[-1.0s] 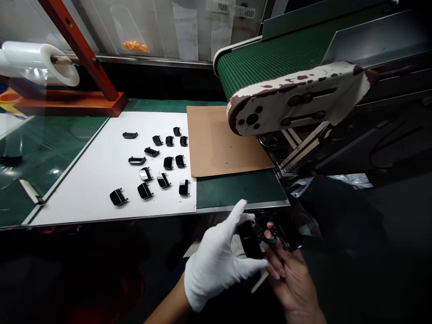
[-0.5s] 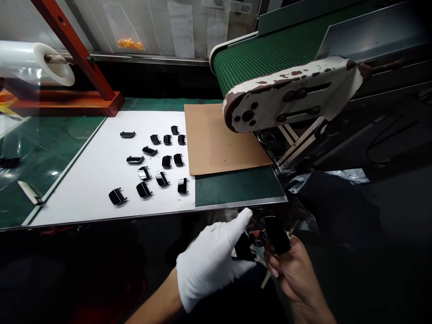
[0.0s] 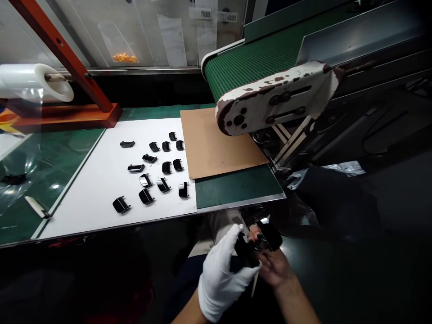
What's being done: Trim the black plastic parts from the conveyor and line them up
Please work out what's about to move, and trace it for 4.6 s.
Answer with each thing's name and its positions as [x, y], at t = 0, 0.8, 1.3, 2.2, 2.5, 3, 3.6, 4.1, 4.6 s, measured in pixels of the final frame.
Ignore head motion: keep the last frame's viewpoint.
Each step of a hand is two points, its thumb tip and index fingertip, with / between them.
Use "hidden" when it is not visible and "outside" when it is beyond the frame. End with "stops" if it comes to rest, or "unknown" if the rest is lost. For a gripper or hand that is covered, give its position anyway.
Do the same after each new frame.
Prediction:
glossy black plastic part: [244, 251] [227, 264] [225, 271] [213, 165] stops
glossy black plastic part: [270, 234] [246, 249] [241, 256] [250, 226] [245, 231] [239, 237] [234, 255] [233, 242] [232, 230]
white-handled trimming knife: [255, 281] [263, 259] [258, 257] [274, 234] [272, 236] [276, 248] [261, 261] [245, 239] hidden
black plastic sprue: [257, 242] [238, 255] [236, 264] [264, 221] [262, 226] [251, 234] [247, 247] [240, 235] hidden
left hand: [253, 262]/[237, 228] [241, 281]/[249, 260] [237, 283]/[243, 269] [256, 243]/[236, 186] [262, 251]/[243, 199] [248, 249]/[241, 209] [253, 274]/[236, 228] [231, 239]/[234, 215] [245, 245]/[228, 202]
right hand: [257, 242]/[252, 242] [244, 253]/[252, 266] [243, 257]/[248, 263] [262, 220]/[257, 229] [256, 225]/[252, 234] [252, 225]/[246, 230] [246, 241]/[241, 252] [248, 241]/[240, 235] unknown

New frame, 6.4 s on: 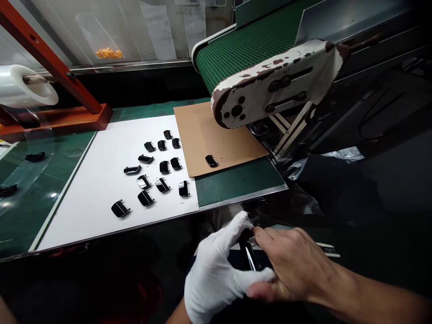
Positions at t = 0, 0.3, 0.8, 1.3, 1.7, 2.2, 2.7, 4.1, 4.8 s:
glossy black plastic part: [248, 255] [248, 252] [248, 248] [249, 250] [255, 259] [255, 264] [256, 263] [256, 255] [182, 196]
white-handled trimming knife: [323, 248] [322, 247] [322, 247] [333, 256] [342, 265] [350, 267] [344, 261] [292, 239] [255, 253]
left hand: [272, 276]/[247, 214] [273, 272]/[249, 213] [270, 268]/[248, 214] [272, 278]/[247, 212] [279, 294]/[258, 222] [280, 292]/[258, 220] [279, 284]/[260, 221] [273, 276]/[259, 213] [191, 200]/[178, 170]
right hand: [248, 295]/[261, 254] [248, 292]/[261, 254] [252, 288]/[262, 255] [252, 299]/[263, 246] [258, 320]/[263, 245] [260, 321]/[271, 260] [261, 314]/[268, 260] [265, 233]/[261, 234] [253, 238]/[244, 240]

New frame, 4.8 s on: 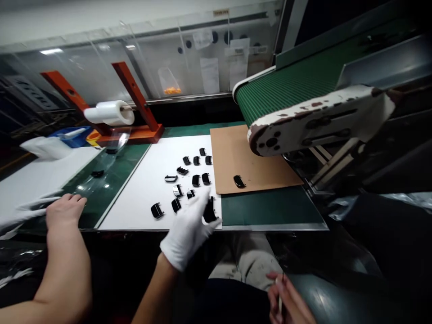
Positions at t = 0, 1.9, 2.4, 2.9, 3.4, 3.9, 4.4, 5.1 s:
glossy black plastic part: [239, 182] [239, 182] [240, 182] [259, 215] [260, 251] [267, 261] [274, 275] [278, 284]
glossy black plastic part: [210, 210] [170, 167] stops
white-handled trimming knife: [280, 295] hidden hidden [309, 263] [315, 287] [302, 259] [297, 277] [292, 269]
left hand: [218, 215]/[211, 185] [231, 174]/[227, 171] [240, 183]/[237, 179] [267, 232]/[261, 200] [275, 270]/[263, 224] [297, 297]/[277, 237] [306, 322]/[281, 244] outside/[287, 251]

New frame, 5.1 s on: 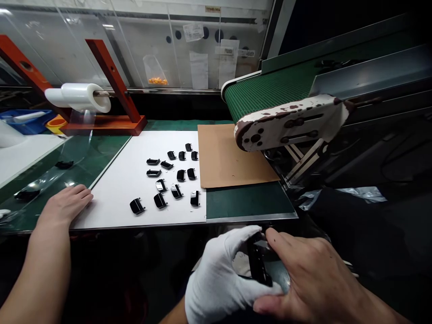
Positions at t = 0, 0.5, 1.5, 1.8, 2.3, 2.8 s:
glossy black plastic part: [257, 261] [255, 256] [255, 254] [254, 253] [255, 249] [255, 254]
white-handled trimming knife: [269, 247] [266, 245] [262, 240] stops
left hand: [283, 295]/[265, 232] [281, 285]/[271, 251] [277, 286]/[271, 242] [278, 283]/[268, 247] [283, 282]/[271, 229] [278, 284]/[275, 241]
right hand: [256, 309]/[265, 240] [257, 303]/[265, 247] [257, 305]/[261, 235] [256, 303]/[266, 245] [255, 295]/[265, 240] [257, 305]/[269, 249]

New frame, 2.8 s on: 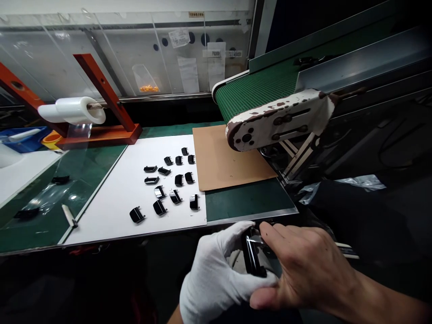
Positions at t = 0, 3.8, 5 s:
glossy black plastic part: [252, 255] [227, 260] [248, 271]
white-handled trimming knife: [261, 241] hidden [319, 273]
left hand: [276, 283]/[270, 240] [256, 289]/[233, 236] [274, 301]/[257, 248]

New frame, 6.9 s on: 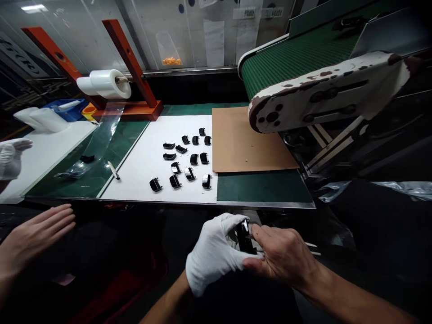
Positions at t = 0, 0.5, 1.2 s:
glossy black plastic part: [244, 238] [245, 229] [238, 222]
white-handled trimming knife: [311, 248] [276, 230] [278, 239]
left hand: [261, 255]/[250, 230] [267, 257]/[253, 215] [257, 248]/[245, 206]
right hand: [245, 265]/[256, 245] [280, 234]/[263, 236] [253, 231]/[261, 247]

